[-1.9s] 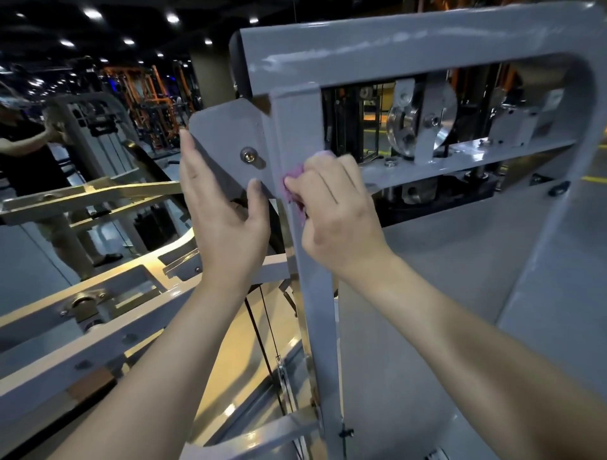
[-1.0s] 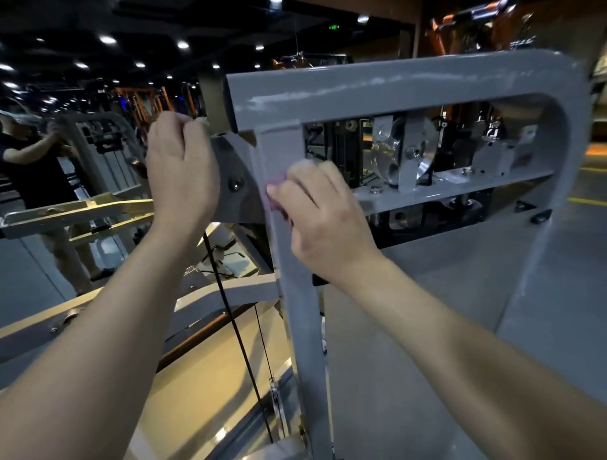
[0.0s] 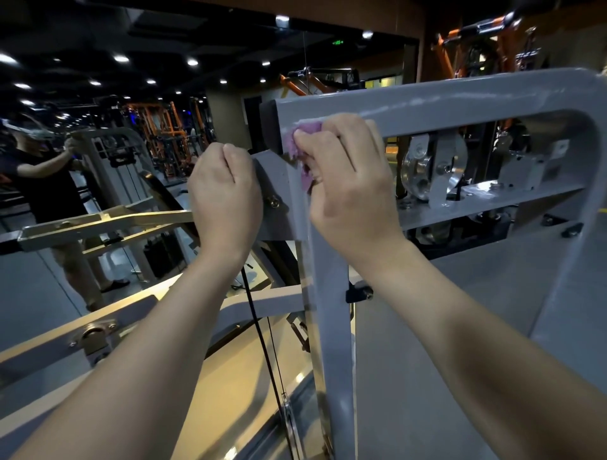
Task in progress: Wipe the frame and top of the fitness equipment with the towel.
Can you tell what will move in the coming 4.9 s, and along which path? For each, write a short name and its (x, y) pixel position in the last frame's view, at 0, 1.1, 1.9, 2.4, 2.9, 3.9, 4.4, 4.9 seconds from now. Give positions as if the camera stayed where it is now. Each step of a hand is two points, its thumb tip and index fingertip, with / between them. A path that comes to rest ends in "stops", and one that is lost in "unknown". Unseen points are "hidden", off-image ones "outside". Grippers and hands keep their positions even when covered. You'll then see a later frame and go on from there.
small purple and gray towel: (305, 147) (287, 152) (306, 127) (350, 117) (321, 134) (450, 115) (417, 102) (348, 111)
left hand: (228, 145)/(245, 172) (227, 148)/(242, 175) (229, 147)/(243, 176) (232, 127)/(241, 149) (281, 72)/(306, 63) (279, 66)/(304, 76) (278, 67)/(305, 76) (278, 66)/(306, 71)
right hand: (331, 151)/(312, 137) (315, 151)/(294, 146) (332, 118)/(323, 106) (365, 117)/(358, 106) (339, 125)/(336, 121) (470, 95)/(467, 90) (425, 76)/(427, 72) (369, 85)/(373, 85)

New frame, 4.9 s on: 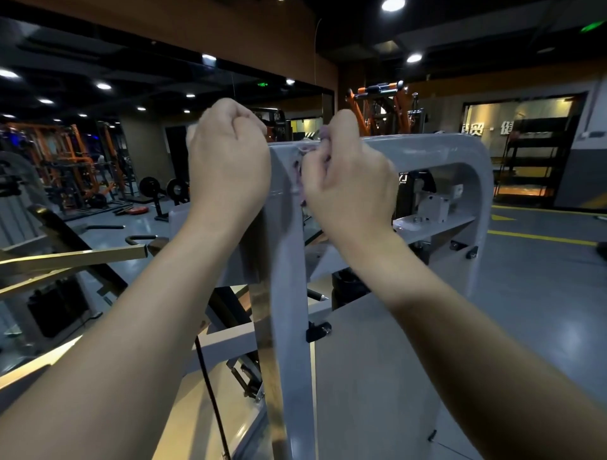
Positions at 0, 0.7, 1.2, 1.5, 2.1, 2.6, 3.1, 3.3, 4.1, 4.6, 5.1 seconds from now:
small purple and gray towel: (305, 161) (395, 163) (388, 164) (408, 156) (375, 165) (409, 166) (447, 160) (407, 169) (425, 162) (469, 162) (473, 180)
left hand: (238, 116)/(266, 123) (239, 118)/(267, 127) (240, 116)/(261, 124) (302, 116)/(305, 95) (364, 114)/(352, 105) (365, 115)/(354, 116) (364, 114)/(359, 116) (361, 116)/(354, 117) (427, 105)/(421, 90) (441, 113)/(417, 106) (437, 113)/(417, 107)
right hand: (325, 140)/(326, 140) (416, 138)/(423, 136) (412, 135)/(416, 144) (423, 131)/(425, 146) (393, 143)/(393, 153) (426, 143)/(426, 154) (470, 139)/(468, 146) (426, 143)/(426, 150) (436, 150)/(443, 149) (490, 140)/(487, 150) (506, 153)/(502, 162)

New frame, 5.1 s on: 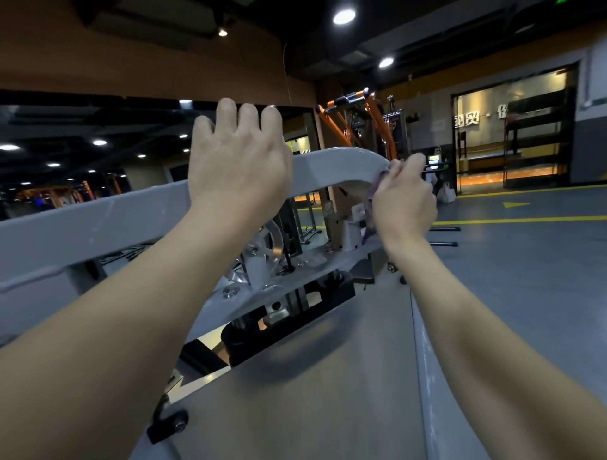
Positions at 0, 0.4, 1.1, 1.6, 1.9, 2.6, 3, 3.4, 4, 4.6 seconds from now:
small purple and gray towel: (377, 194) (386, 182) (323, 161) (349, 171) (393, 206) (388, 180) (386, 173) (398, 195) (414, 216) (422, 276)
left hand: (273, 132)/(255, 129) (272, 134)/(254, 128) (271, 135)/(260, 136) (277, 136)/(261, 139) (296, 142)/(263, 147) (365, 146)/(338, 114) (365, 147)/(341, 112) (366, 148)/(338, 127) (407, 232)/(398, 190) (400, 288)/(383, 231)
right hand: (401, 158)/(404, 169) (405, 153)/(411, 163) (332, 124)/(340, 134) (355, 140)/(366, 152) (400, 188)/(409, 193) (393, 166)/(395, 162) (394, 155)/(394, 161) (407, 175)/(409, 185) (414, 209)/(413, 210) (423, 258)/(429, 266)

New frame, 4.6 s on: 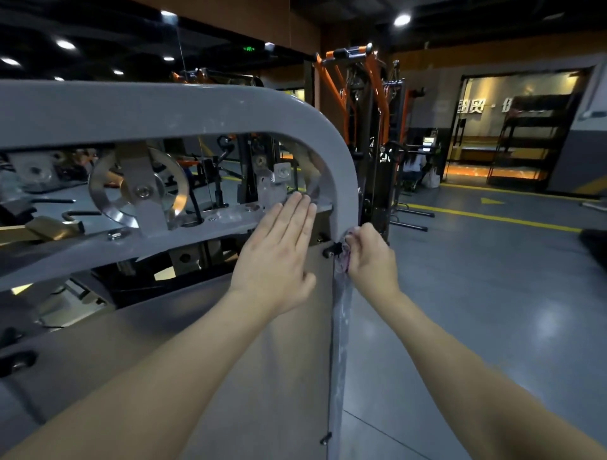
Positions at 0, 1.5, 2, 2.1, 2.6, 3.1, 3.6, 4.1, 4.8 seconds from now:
small purple and gray towel: (346, 254) (351, 216) (347, 214) (348, 213) (367, 296) (358, 357) (400, 386) (408, 404) (433, 353)
left hand: (312, 262)/(307, 199) (323, 266)/(307, 200) (324, 268)/(308, 201) (323, 269)/(308, 203) (343, 283)/(323, 237) (333, 341)/(337, 358) (372, 346)/(365, 366) (374, 327)/(374, 343) (431, 345)/(414, 331)
right hand: (351, 236)/(354, 245) (353, 196)/(360, 205) (350, 199)/(356, 198) (350, 195)/(353, 195) (364, 270)/(375, 273) (390, 313)/(390, 333) (405, 365)/(413, 349) (413, 384)/(404, 346) (426, 317)/(424, 302)

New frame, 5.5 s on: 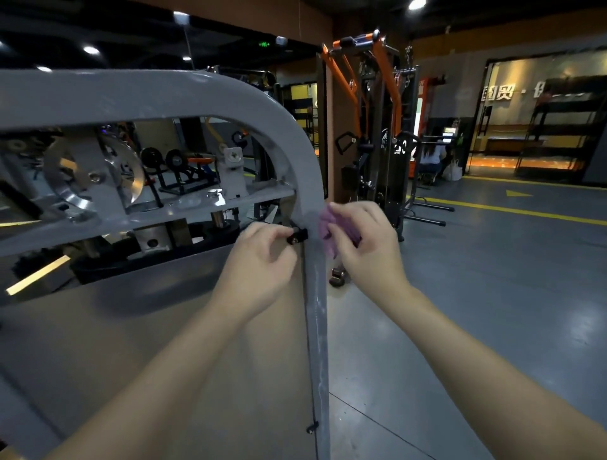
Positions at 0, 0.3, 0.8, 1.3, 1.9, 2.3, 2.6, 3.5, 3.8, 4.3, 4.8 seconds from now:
small purple and gray towel: (337, 230) (309, 174) (313, 215) (310, 246) (322, 307) (321, 308) (316, 262) (234, 302) (177, 325) (102, 291) (172, 207)
left hand: (288, 244)/(296, 227) (269, 273)/(268, 231) (277, 281)/(270, 233) (283, 281)/(269, 231) (284, 285)/(268, 231) (285, 286)/(270, 232) (288, 286)/(272, 233) (195, 294)/(203, 297) (145, 282)/(148, 308) (70, 263)/(117, 279) (64, 255)/(94, 238)
right hand: (337, 226)/(333, 206) (312, 181)/(309, 169) (324, 221)/(318, 209) (319, 250)/(314, 244) (321, 303)/(322, 305) (322, 311)/(321, 311) (321, 261)/(319, 269) (252, 271)/(247, 279) (185, 316)/(193, 289) (108, 291)/(110, 269) (177, 202)/(159, 177)

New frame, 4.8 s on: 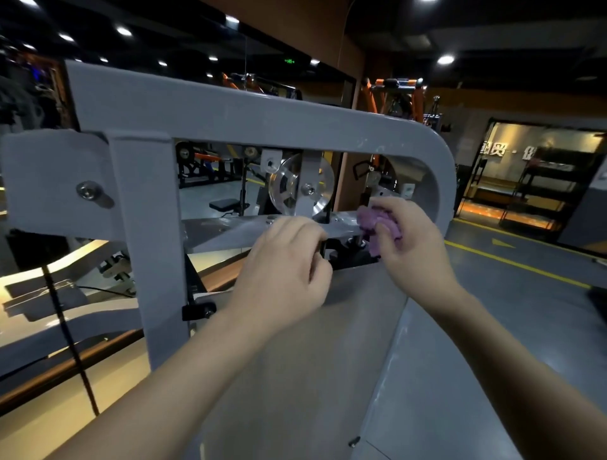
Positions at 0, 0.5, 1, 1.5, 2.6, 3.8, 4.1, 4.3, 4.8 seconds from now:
small purple and gray towel: (377, 228) (339, 208) (341, 212) (344, 215) (353, 225) (342, 210) (345, 209) (347, 209) (403, 238)
left hand: (318, 256)/(323, 244) (323, 265)/(311, 244) (325, 266)/(309, 232) stops
right hand: (383, 224)/(371, 201) (346, 203)/(335, 203) (346, 208)/(339, 215) (361, 214)/(343, 215) (367, 226)/(360, 236) (353, 208)/(356, 214) (358, 208)/(357, 211) (360, 208)/(358, 216) (397, 228)/(402, 243)

